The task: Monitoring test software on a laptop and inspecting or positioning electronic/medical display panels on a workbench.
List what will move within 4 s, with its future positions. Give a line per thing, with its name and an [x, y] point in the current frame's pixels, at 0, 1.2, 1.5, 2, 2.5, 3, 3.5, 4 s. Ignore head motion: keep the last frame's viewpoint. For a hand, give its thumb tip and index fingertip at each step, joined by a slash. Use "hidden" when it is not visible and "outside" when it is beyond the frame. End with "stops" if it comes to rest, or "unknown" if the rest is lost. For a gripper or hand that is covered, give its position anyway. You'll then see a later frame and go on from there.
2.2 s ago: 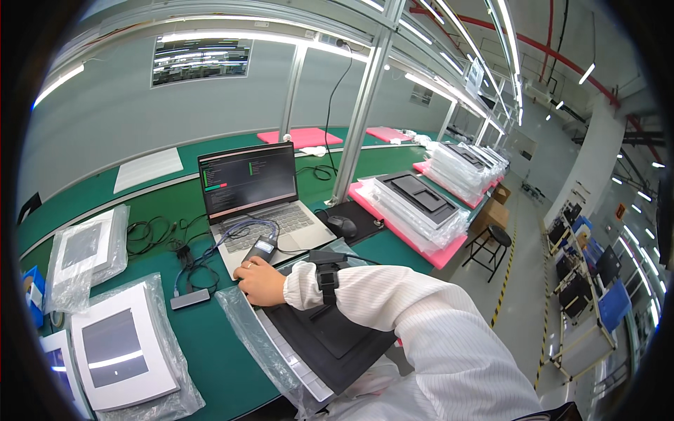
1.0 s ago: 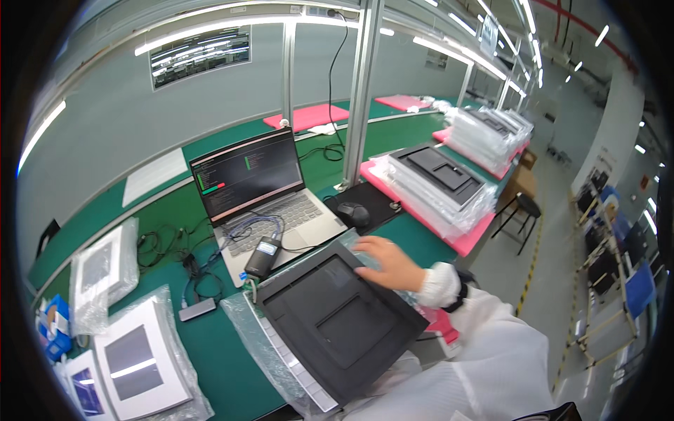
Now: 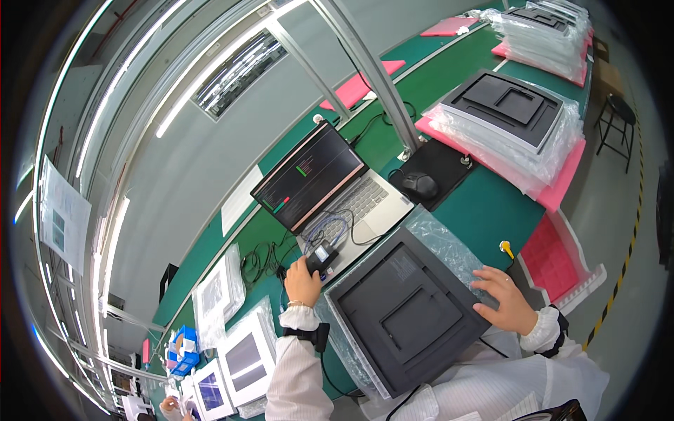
white display panel with black back: [408, 310] [412, 310] [407, 311] [405, 312] [409, 312] [410, 310] [413, 310] [424, 312]
left hand: [318, 273]/[306, 259] [360, 337]/[354, 347] [357, 336]/[351, 347] [359, 337]/[353, 348] [389, 387]/[395, 405] [393, 385]/[395, 404] [397, 387]/[398, 403] [402, 400]/[408, 403]
right hand: [477, 310]/[475, 287] [466, 312]/[460, 289] [463, 314]/[457, 291] [462, 312]/[458, 293] [485, 321]/[491, 343] [484, 321]/[497, 340] [457, 346]/[455, 355] [465, 346]/[462, 350]

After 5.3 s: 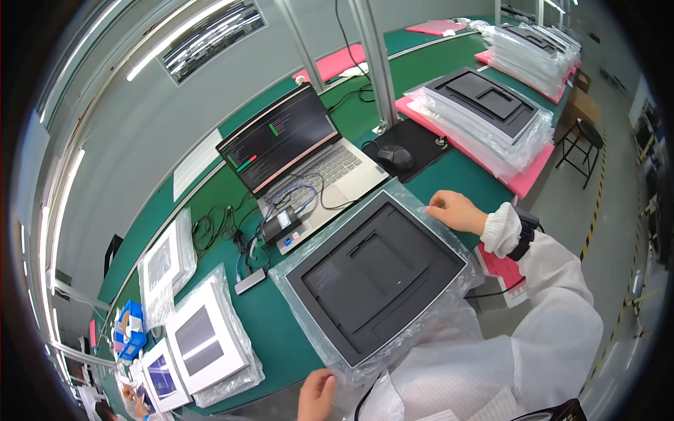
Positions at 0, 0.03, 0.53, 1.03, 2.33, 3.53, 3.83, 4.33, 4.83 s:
white display panel with black back: [374, 276] [375, 275] [370, 277] [429, 234] [480, 96] stops
clear plastic bag: [379, 289] [379, 289] [370, 288] [415, 252] [481, 118] hidden hidden hidden hidden
white display panel with black back: [202, 339] [202, 339] [202, 339] hidden hidden [191, 349] [193, 348] [215, 356] [250, 362]
clear plastic bag: [214, 347] [214, 347] hidden hidden hidden [207, 350] [209, 350] [233, 358] [268, 366]
left hand: [333, 379]/[335, 372] [328, 378]/[330, 369] [314, 335]/[313, 328] [342, 270]/[346, 264] [373, 163]/[380, 177] [202, 395]/[200, 399] [210, 408]/[206, 407] [232, 413]/[241, 408] outside/[265, 414]
right hand: [423, 213]/[433, 210] [427, 212]/[434, 210] [418, 232]/[422, 235] [496, 200]/[490, 189] [501, 122]/[502, 124] [246, 334]/[258, 342] [259, 330]/[270, 337] [274, 313]/[287, 319] [313, 308]/[320, 309]

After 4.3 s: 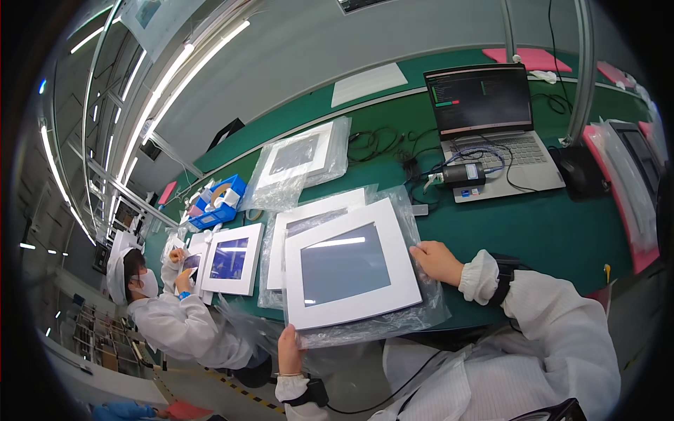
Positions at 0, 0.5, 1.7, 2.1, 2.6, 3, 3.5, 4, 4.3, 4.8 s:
white display panel with black back: [345, 265] [392, 283] [523, 258] [525, 260] [546, 238] [540, 218] [584, 229] [535, 278] [528, 276] [527, 267]
clear plastic bag: [360, 276] [403, 297] [454, 254] stops
left hand: [289, 326]/[300, 326] [322, 355]/[326, 344] [429, 337]/[423, 336] [457, 330]/[462, 324] [479, 305]/[490, 307] [455, 265]/[444, 234] [506, 274]/[513, 232] [484, 296]/[475, 303] [485, 295]/[461, 307] [480, 346]/[474, 326]
right hand: [411, 251]/[418, 264] [461, 266]/[463, 270] [570, 302]/[582, 279] [568, 305]/[565, 297] [571, 269]/[574, 260] [594, 235]/[608, 222] [632, 249]/[621, 247] [570, 278]/[563, 277] [561, 276]/[567, 264] [539, 322]/[551, 314]

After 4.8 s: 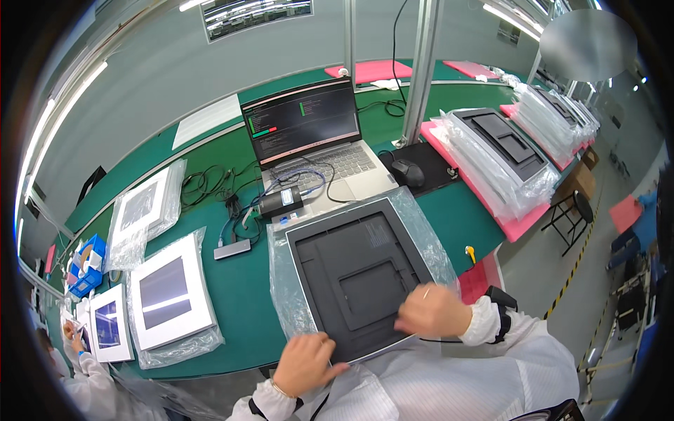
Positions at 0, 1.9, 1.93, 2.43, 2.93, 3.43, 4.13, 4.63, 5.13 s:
black programmer box with cable: [280, 202] [280, 202] [280, 202] [280, 202] [280, 202] [280, 202] [290, 203] [297, 200] [301, 200]
white display panel with black back: [363, 279] [381, 278] [381, 278] [382, 278] [373, 285] [374, 287] [376, 285] [382, 283] [384, 283]
left hand: [347, 362]/[332, 345] [377, 357]/[361, 354] [378, 358]/[361, 354] [320, 321]/[314, 295] [306, 330]/[299, 301] [310, 328]/[305, 301] [313, 330]/[307, 301] [313, 333]/[307, 302] [311, 336]/[307, 304]
right hand: [405, 324]/[416, 313] [380, 267]/[352, 235] [380, 268]/[352, 236] [379, 267]/[351, 236] [371, 272]/[341, 242] [294, 232]/[283, 214] [285, 227]/[279, 226] [304, 230]/[292, 233] [304, 232]/[291, 237]

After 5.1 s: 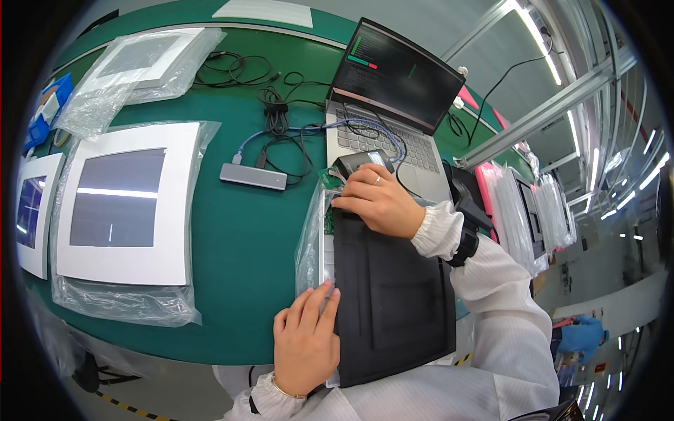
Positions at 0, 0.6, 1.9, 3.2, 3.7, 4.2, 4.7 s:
left hand: [322, 335]/[334, 297] [319, 336]/[331, 297] [316, 332]/[330, 294] [288, 226]/[302, 204] [289, 165]/[289, 177] [289, 162]/[290, 177] [284, 158]/[283, 174]
right hand: [355, 204]/[339, 203] [353, 204]/[340, 204] [343, 208]/[334, 209] [451, 187]/[461, 180] [441, 193]/[446, 183] stops

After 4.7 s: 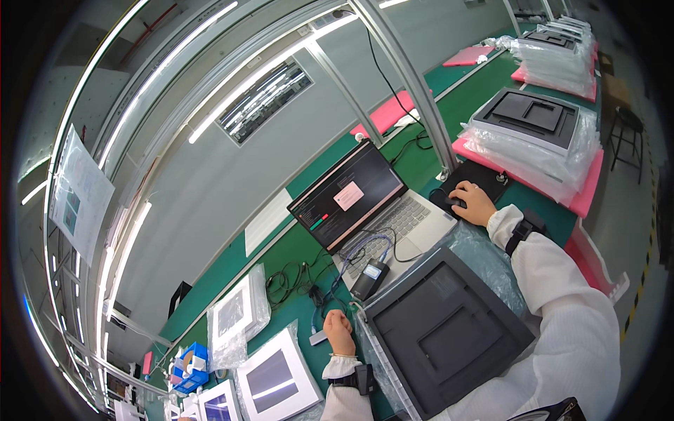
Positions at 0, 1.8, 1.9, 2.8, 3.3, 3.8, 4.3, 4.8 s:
left hand: [336, 310]/[342, 318] [353, 325]/[356, 327] [359, 329]/[359, 329] [374, 336]/[370, 328] stops

